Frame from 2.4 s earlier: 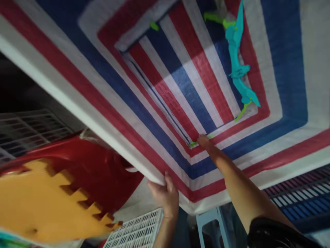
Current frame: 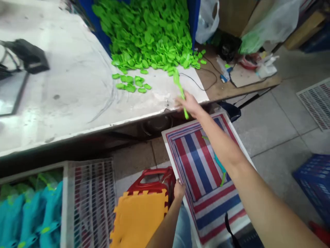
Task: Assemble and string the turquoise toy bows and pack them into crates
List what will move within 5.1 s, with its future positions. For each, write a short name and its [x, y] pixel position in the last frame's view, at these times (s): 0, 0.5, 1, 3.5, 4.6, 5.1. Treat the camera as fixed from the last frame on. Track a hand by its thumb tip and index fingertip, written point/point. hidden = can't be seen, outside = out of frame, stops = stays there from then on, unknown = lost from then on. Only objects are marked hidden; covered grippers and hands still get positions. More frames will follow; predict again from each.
white crate with striped liner: [209, 172] [202, 149] [204, 154] [184, 222] hidden [174, 201]
white lined crate full of bows: [54, 207] [54, 207] [54, 207] [54, 207] [16, 240] [37, 226]
red stool with orange foam pad: [143, 210] [143, 210] [143, 210] outside outside outside
turquoise toy bow: [219, 164] [219, 164] [214, 158] hidden hidden hidden
left hand: [183, 183]/[180, 179] [180, 170]/[174, 166] [179, 171]/[173, 168] outside outside outside
right hand: [176, 97]/[178, 93] [222, 170]/[223, 167] [216, 172]/[218, 169] outside/[153, 233] unknown

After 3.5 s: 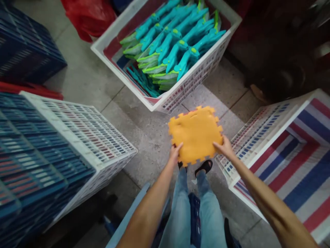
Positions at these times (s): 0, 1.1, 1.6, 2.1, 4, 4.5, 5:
white crate with striped liner: [284, 158] hidden [263, 145] [259, 120] stops
white lined crate full of bows: [168, 48] [174, 35] [174, 34] [174, 38] [180, 48] stops
red stool with orange foam pad: [196, 135] [128, 129] stops
turquoise toy bow: hidden hidden hidden hidden [229, 54] [239, 74] [248, 89]
left hand: [184, 143]/[182, 140] [181, 84]/[179, 75] [179, 89]/[180, 84] [181, 89]/[180, 87] [219, 63]/[213, 55] unknown

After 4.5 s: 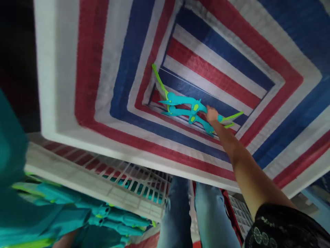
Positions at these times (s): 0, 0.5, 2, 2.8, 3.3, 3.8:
turquoise toy bow: [73, 189] [109, 133] [204, 93] [163, 125] stops
right hand: [200, 111]/[205, 108] [212, 117]/[209, 107] [199, 104]/[207, 93] [150, 165]/[147, 156] [76, 205]/[78, 202] [59, 221]/[71, 209]

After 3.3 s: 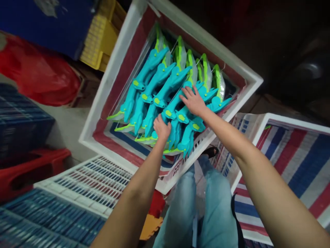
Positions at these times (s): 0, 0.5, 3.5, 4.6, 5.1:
turquoise toy bow: hidden [163, 101] [281, 162] [273, 153] [273, 153]
turquoise toy bow: hidden [145, 98] [275, 135] hidden [295, 153]
left hand: [169, 123]/[160, 115] [149, 109]/[137, 100] [281, 140]/[286, 116] unknown
right hand: [185, 101]/[179, 97] [163, 86]/[162, 86] [276, 175]/[282, 169] unknown

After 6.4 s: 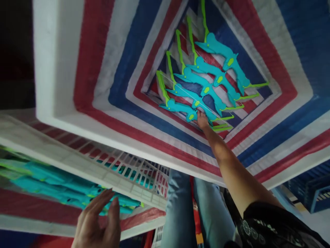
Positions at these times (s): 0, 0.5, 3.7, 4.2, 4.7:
left hand: [119, 201]/[117, 185] [114, 216]/[112, 216] unknown
right hand: [193, 121]/[197, 111] [192, 119]/[199, 107] [209, 99]/[214, 95] [211, 96]/[215, 94] [208, 98]/[212, 92]

